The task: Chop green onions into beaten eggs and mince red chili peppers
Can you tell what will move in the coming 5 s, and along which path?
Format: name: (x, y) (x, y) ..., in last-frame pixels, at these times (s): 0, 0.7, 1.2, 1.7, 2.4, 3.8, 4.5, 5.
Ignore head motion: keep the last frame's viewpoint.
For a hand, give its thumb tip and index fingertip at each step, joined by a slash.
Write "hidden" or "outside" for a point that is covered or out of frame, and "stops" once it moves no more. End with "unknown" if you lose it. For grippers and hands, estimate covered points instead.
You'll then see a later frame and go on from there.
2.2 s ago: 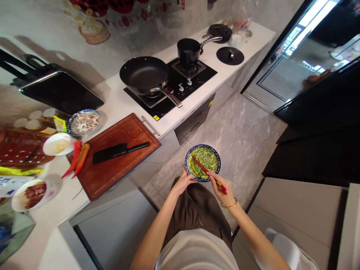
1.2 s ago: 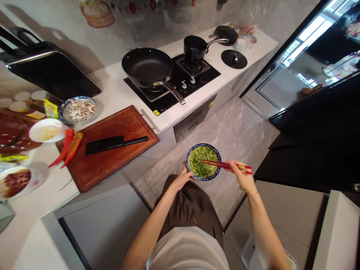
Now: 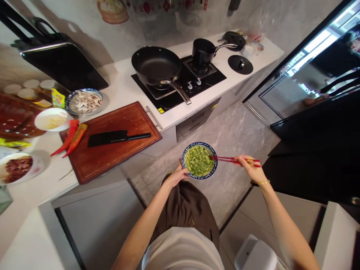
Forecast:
blue-patterned bowl of egg and green onion: (199, 160) (200, 155) (198, 138) (209, 130) (216, 129) stops
pair of red chopsticks: (235, 160) (198, 125) (206, 121) (234, 117) (240, 117) (248, 123) (240, 123) (239, 131)
left hand: (190, 172)/(188, 160) (191, 163)/(190, 152) (190, 146)/(188, 138) (205, 141)/(198, 134) (216, 140)/(207, 134) stops
right hand: (238, 158)/(234, 159) (194, 120)/(195, 123) (205, 117)/(204, 123) (236, 117)/(231, 119) (243, 116)/(238, 118) (251, 123)/(246, 124) (244, 121)/(239, 123) (240, 132)/(235, 132)

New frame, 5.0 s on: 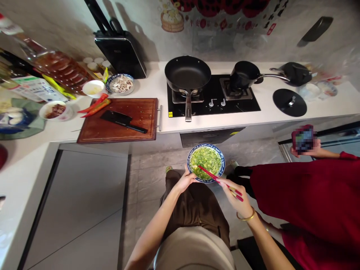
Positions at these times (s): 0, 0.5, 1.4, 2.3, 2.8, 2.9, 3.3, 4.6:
blue-patterned bowl of egg and green onion: (206, 163) (204, 162) (204, 161) (251, 146) (252, 140) (254, 136) (275, 126) (315, 109)
pair of red chopsticks: (220, 182) (216, 186) (229, 184) (297, 157) (270, 157) (275, 150) (299, 126) outside
left hand: (197, 176)/(194, 162) (195, 175)/(193, 163) (197, 173)/(193, 160) (240, 158)/(237, 147) (242, 149)/(238, 140) (246, 144)/(241, 136) (265, 131)/(262, 124) (311, 113)/(302, 109)
right hand: (221, 185)/(215, 180) (221, 190)/(215, 185) (233, 186)/(226, 182) (309, 154)/(297, 148) (273, 160)/(268, 154) (279, 154)/(273, 148) (303, 129)/(296, 125) outside

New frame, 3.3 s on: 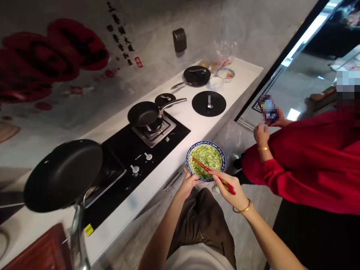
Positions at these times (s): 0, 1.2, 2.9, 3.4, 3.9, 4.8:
blue-patterned bowl of egg and green onion: (205, 160) (230, 104) (205, 114) (202, 118) (198, 119) (199, 120)
pair of red chopsticks: (214, 175) (260, 79) (212, 113) (210, 114) (206, 114) (209, 112)
egg: hidden hidden hidden hidden (238, 80) (220, 120)
left hand: (198, 177)/(194, 165) (227, 116)/(219, 113) (213, 120)/(204, 121) (208, 125)/(202, 127) (204, 127)/(198, 129) (205, 131)/(196, 131)
right hand: (219, 179)/(212, 173) (261, 83)/(256, 87) (231, 91)/(229, 93) unknown

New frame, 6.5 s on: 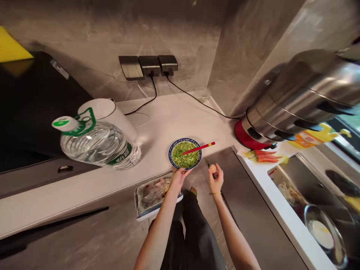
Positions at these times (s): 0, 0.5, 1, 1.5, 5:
blue-patterned bowl of egg and green onion: (185, 154) (182, 147) stops
pair of red chopsticks: (199, 149) (195, 142) stops
egg: (213, 169) (208, 156) (209, 154) (193, 143) hidden
left hand: (186, 169)/(180, 160) (185, 157)/(179, 152) (179, 157)/(174, 151) (191, 146)/(196, 139) (346, 221)/(349, 219)
right hand: (210, 171)/(215, 165) (206, 159)/(210, 154) (207, 156)/(212, 151) (195, 142)/(192, 143) unknown

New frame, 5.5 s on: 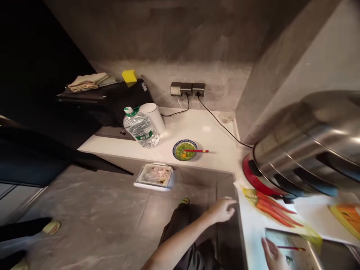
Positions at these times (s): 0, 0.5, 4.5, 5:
left hand: (232, 209)/(240, 204) (175, 150)/(178, 149) unknown

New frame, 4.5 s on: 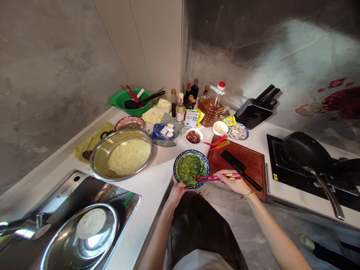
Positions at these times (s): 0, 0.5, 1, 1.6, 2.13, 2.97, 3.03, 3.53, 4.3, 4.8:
blue-patterned bowl of egg and green onion: (191, 169) (190, 168) (189, 168) (167, 161) (168, 154) stops
pair of red chopsticks: (218, 178) (211, 176) (216, 174) (186, 176) (185, 170) (170, 158) (170, 158) (174, 153) stops
blue plastic pack of mushrooms: (164, 131) (164, 131) (164, 131) (164, 131) (164, 131) (164, 131) (167, 128) (142, 132) (223, 195) (298, 194)
right hand: (218, 174)/(213, 174) (212, 173)/(207, 173) (219, 171)/(214, 170) (191, 184)/(183, 180) (187, 177)/(180, 173) (172, 166)/(166, 164) (172, 166)/(166, 163) (174, 158)/(172, 158) (250, 207)/(244, 192) (312, 206)/(304, 203)

